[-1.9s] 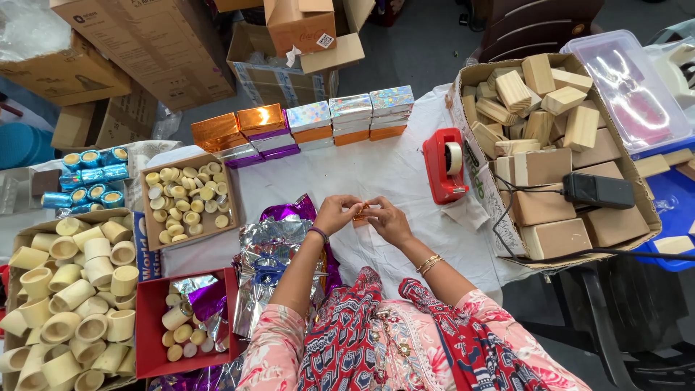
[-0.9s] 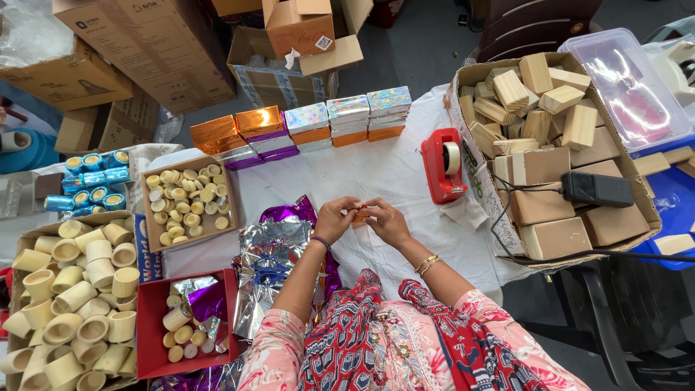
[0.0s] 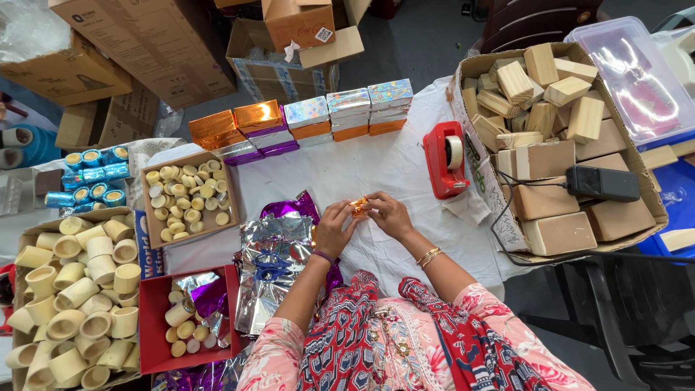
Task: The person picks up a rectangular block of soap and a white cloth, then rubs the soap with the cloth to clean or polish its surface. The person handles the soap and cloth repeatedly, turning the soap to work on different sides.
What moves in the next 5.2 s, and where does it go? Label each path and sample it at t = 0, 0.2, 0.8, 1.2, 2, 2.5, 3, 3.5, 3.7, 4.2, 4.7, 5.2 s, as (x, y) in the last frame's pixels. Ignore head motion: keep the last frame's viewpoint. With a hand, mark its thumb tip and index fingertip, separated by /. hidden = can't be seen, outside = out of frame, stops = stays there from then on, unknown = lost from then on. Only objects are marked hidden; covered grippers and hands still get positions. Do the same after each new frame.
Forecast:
right hand: (367, 212)/(363, 206) (367, 212)/(363, 207) (367, 214)/(364, 206) (454, 182)/(454, 181) (460, 176)/(463, 177) (461, 178)/(463, 177) (461, 188)/(473, 185) (457, 193)/(468, 191) (458, 191)/(468, 190) (459, 189)/(468, 186) (442, 209)/(445, 203) (370, 219)/(379, 201)

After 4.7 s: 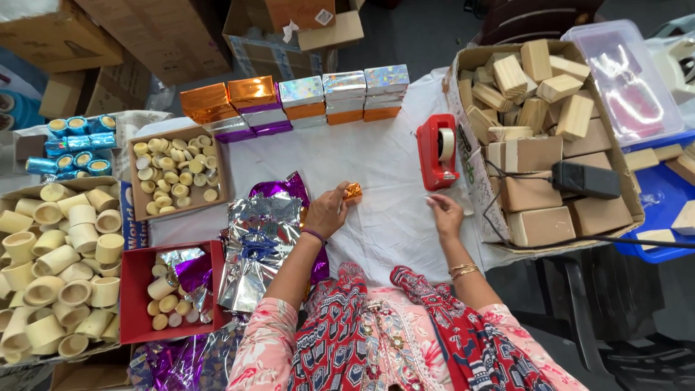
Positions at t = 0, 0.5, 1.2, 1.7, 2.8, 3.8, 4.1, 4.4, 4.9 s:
orange foil-wrapped block: (352, 192) (353, 195) (357, 192) (357, 193) (368, 212) (307, 86) (303, 88) (304, 90) (299, 85)
pale rectangular soap block: (481, 125) (481, 125) (481, 125) (481, 125) (481, 125) (481, 125) (481, 125) (481, 125) (483, 110)
left hand: (344, 202)/(347, 181) (344, 211)/(346, 189) (345, 211)/(349, 187) (344, 212)/(348, 185) (357, 233)/(344, 200) (298, 285)/(283, 260) (295, 287)/(268, 267) (303, 284)/(278, 261) (319, 251)/(315, 237)
right hand: (430, 201)/(433, 196) (358, 205)/(368, 188) (356, 194)/(378, 188) (356, 193)/(364, 193) (381, 224)/(377, 185) (320, 97)/(316, 70) (316, 99)/(310, 72) (317, 104)/(314, 68) (490, 103)/(500, 84)

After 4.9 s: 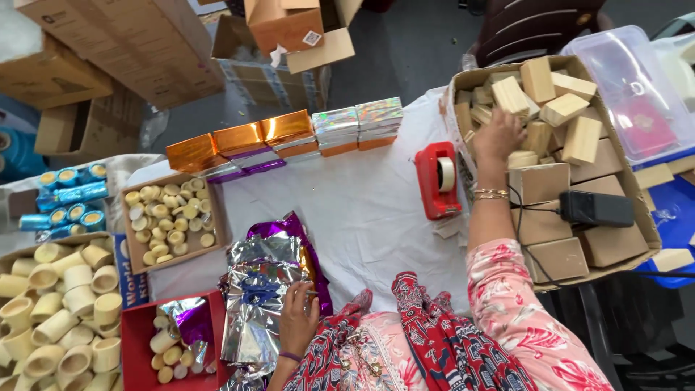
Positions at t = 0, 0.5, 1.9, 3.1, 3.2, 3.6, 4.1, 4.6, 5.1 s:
pale rectangular soap block: (477, 141) (478, 124) (341, 266) (316, 272) (324, 279) (314, 276) (318, 281) (318, 270) (330, 276)
white cloth: (450, 229) (450, 229) (341, 286) (310, 291) (321, 258) (322, 279) (313, 284) (317, 295) (315, 273)
left hand: (315, 298)/(310, 284) (319, 294)/(315, 281) (330, 255)/(342, 243) (297, 257)/(321, 243) (299, 260)/(327, 248) (288, 259)/(320, 245) (298, 260)/(327, 252) (297, 255)/(325, 249) (308, 259)/(330, 252)
right hand: (485, 128)/(495, 108) (470, 141)/(493, 126) (330, 283)/(338, 274) (321, 299)/(310, 295) (329, 270)/(319, 255) (324, 272)/(320, 258) (317, 295)/(308, 287) (324, 283)/(319, 283) (318, 283)/(309, 279)

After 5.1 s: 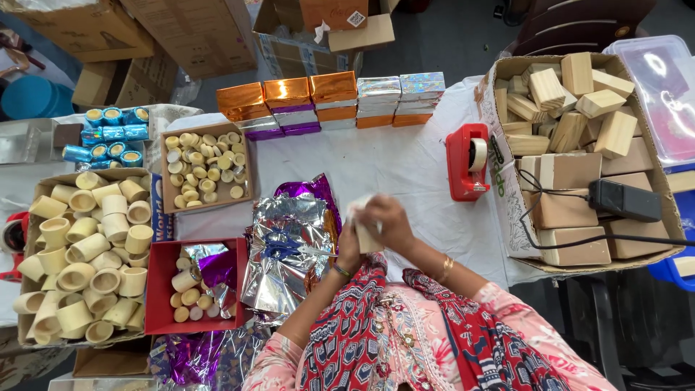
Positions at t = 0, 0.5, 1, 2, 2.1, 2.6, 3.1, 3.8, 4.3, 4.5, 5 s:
pale rectangular soap block: (367, 228) (355, 221) (356, 215) (358, 216) (364, 217) (365, 224) (357, 215) (368, 220) (352, 207) (359, 215) (351, 212)
white cloth: (362, 211) (369, 217) (354, 226) (361, 227) (357, 224) (371, 193) (362, 226) (371, 198) (363, 222) (369, 211) (358, 217)
left hand: (344, 213)/(365, 209) (335, 209)/(357, 205) (339, 211)/(355, 204) (333, 204)/(364, 205) (335, 207)/(367, 211) (333, 207)/(369, 204) (325, 204)/(359, 198) (351, 201)/(358, 187) (343, 196)/(354, 186) (346, 202)/(351, 187) (340, 207)/(348, 201)
right hand: (360, 226)/(353, 219) (366, 218)/(362, 210) (354, 237)/(346, 227) (363, 230)/(358, 222) (355, 239)/(348, 230) (364, 206)/(361, 197) (364, 226)/(361, 220) (377, 204)/(374, 195) (366, 232)/(361, 223) (375, 214)/(371, 208) (362, 233)/(356, 224)

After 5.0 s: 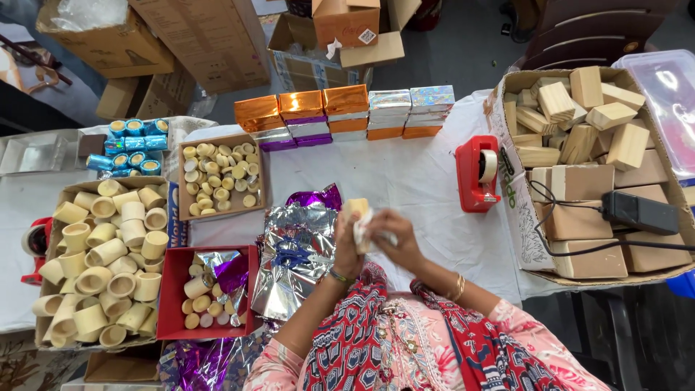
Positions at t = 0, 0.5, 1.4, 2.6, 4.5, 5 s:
pale rectangular soap block: (357, 222) (373, 228) (385, 231) (361, 220) (398, 241) (395, 241)
white cloth: (364, 226) (373, 222) (385, 198) (366, 236) (403, 216) (400, 216)
left hand: (346, 217)/(355, 211) (359, 212)/(364, 201) (365, 220)/(369, 206) (349, 217)/(358, 208) unknown
right hand: (368, 241)/(362, 233) (383, 225)/(378, 215) (388, 201)/(388, 196) (375, 242)/(367, 233) (394, 227)/(397, 212) (391, 227)/(394, 212)

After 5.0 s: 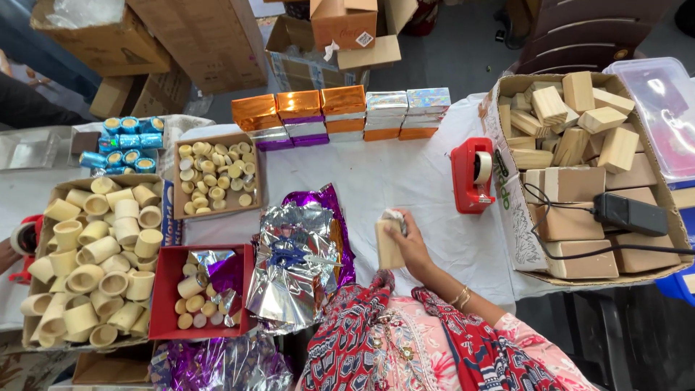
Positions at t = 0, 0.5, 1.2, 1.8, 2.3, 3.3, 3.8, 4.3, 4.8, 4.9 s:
pale rectangular soap block: (389, 243) (359, 218) (355, 216) (373, 237) (356, 222) (350, 222) (373, 246) (361, 229) (354, 228) (371, 242)
white cloth: (394, 218) (369, 198) (367, 219) (375, 207) (363, 234) (361, 234) (372, 212) (372, 222) (365, 229) (372, 212)
right hand: (385, 228)/(388, 214) (368, 213)/(368, 196) (374, 225)/(368, 215) (375, 219)/(373, 213) (367, 239)/(364, 233) (364, 240)/(361, 233) (369, 230)/(366, 225) (373, 228)/(370, 222) (364, 239)/(362, 234) (367, 229)/(366, 224)

